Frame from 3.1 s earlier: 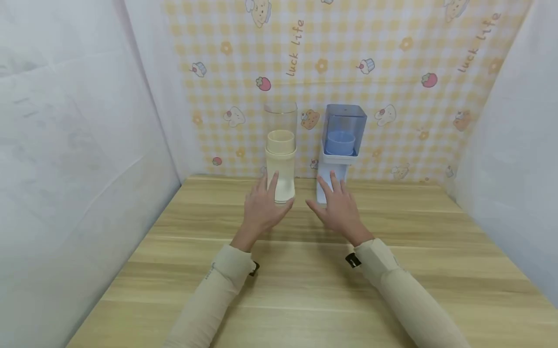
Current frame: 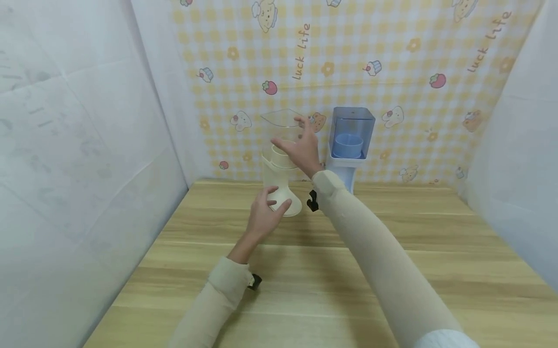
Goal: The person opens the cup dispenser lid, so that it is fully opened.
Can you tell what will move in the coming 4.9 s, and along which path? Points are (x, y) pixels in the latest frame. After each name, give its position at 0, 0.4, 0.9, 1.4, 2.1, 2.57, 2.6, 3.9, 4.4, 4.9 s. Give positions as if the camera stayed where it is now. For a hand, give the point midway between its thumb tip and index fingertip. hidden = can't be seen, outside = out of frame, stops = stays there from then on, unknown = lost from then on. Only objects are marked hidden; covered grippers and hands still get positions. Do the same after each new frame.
cream cup dispenser body: (282, 177) (284, 185) (292, 197) (300, 208) (314, 225) stops
clear dispenser lid: (283, 135) (285, 141) (292, 152) (301, 163) (320, 179) stops
left hand: (281, 194) (277, 194) (272, 193) (274, 198) (290, 213) (299, 210) (300, 210) (302, 209) stops
right hand: (280, 127) (283, 132) (293, 141) (308, 152) (330, 165) (334, 167) (334, 167) (332, 175) (333, 178) (332, 169)

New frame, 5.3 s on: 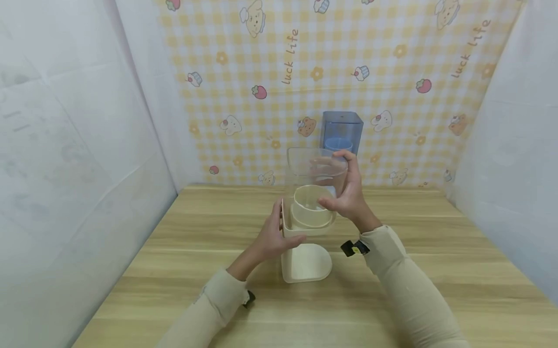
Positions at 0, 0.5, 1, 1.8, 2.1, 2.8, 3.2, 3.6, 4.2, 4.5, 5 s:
cream cup dispenser body: (306, 232) (306, 232) (306, 232) (307, 233) (308, 232) (307, 230) (305, 230) (301, 228) (291, 226) (288, 225) (285, 221)
clear dispenser lid: (315, 183) (314, 180) (316, 179) (360, 169) (377, 180) (397, 197) (395, 218) (393, 225) (382, 227) (378, 230) (367, 232)
left hand: (296, 216) (296, 216) (296, 216) (298, 218) (293, 214) (291, 214) (289, 215) (282, 217) (266, 216) (263, 210) (263, 204)
right hand: (323, 175) (323, 172) (325, 170) (384, 157) (399, 163) (421, 185) (415, 199) (409, 206) (397, 210) (392, 213) (383, 223)

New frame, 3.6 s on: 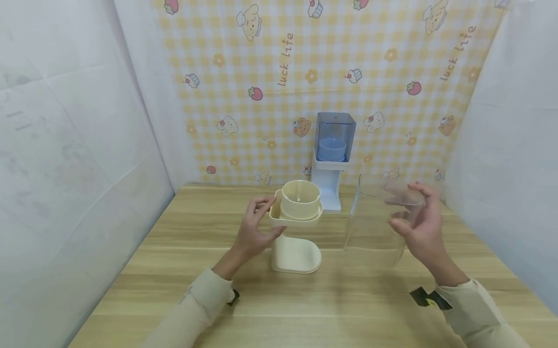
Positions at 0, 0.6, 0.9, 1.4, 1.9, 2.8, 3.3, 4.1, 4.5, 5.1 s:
cream cup dispenser body: (296, 224) (286, 223) (283, 221) (280, 218) (278, 215) (277, 202) (276, 196) (277, 186) (278, 180) (279, 177)
clear dispenser lid: (383, 219) (372, 222) (369, 225) (358, 227) (351, 236) (352, 239) (354, 239) (353, 235) (354, 230) (362, 223)
left hand: (278, 214) (262, 213) (259, 208) (259, 201) (267, 195) (265, 189) (264, 182) (265, 172) (267, 167) (268, 164)
right hand: (397, 201) (386, 205) (382, 208) (373, 218) (367, 225) (366, 224) (368, 224) (367, 222) (367, 217) (372, 208)

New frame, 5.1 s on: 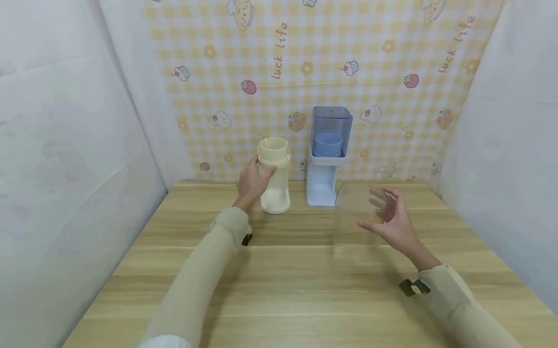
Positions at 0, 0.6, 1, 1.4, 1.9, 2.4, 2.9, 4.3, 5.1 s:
clear dispenser lid: (360, 220) (365, 212) (369, 208) (368, 206) (369, 204) (372, 200) (371, 196) (366, 186) (366, 184)
left hand: (263, 160) (263, 157) (259, 161) (263, 175) (275, 192) (280, 198) (280, 203) (279, 210) (275, 211)
right hand: (370, 206) (374, 199) (378, 199) (379, 199) (386, 195) (388, 192) (385, 188) (386, 175) (369, 137)

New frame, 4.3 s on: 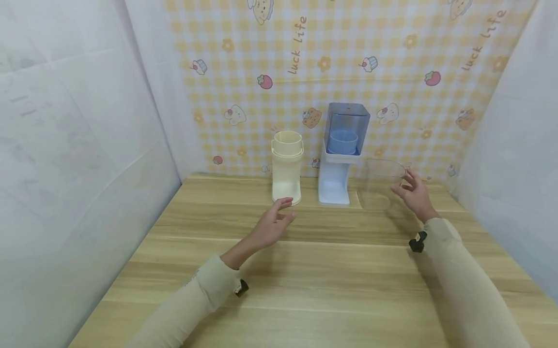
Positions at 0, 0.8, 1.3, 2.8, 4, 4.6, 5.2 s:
right hand: (401, 175) (387, 136) (365, 122) (346, 119) (338, 116) (340, 120) (343, 127)

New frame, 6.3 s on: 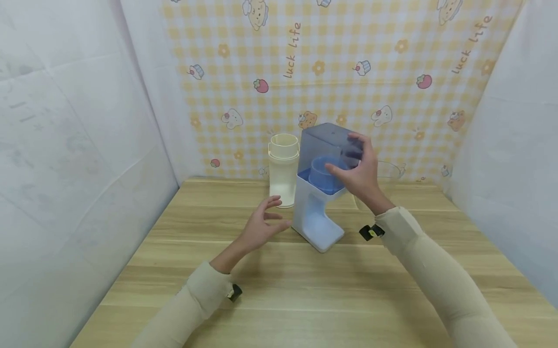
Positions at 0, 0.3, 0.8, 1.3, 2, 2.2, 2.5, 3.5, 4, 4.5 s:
blue cup dispenser with tinted lid: (323, 185) (317, 194) (308, 209) (307, 216) (310, 217) stops
right hand: (335, 149) (333, 158) (324, 171) (328, 179) (323, 181) (324, 181) (323, 183) (327, 179) stops

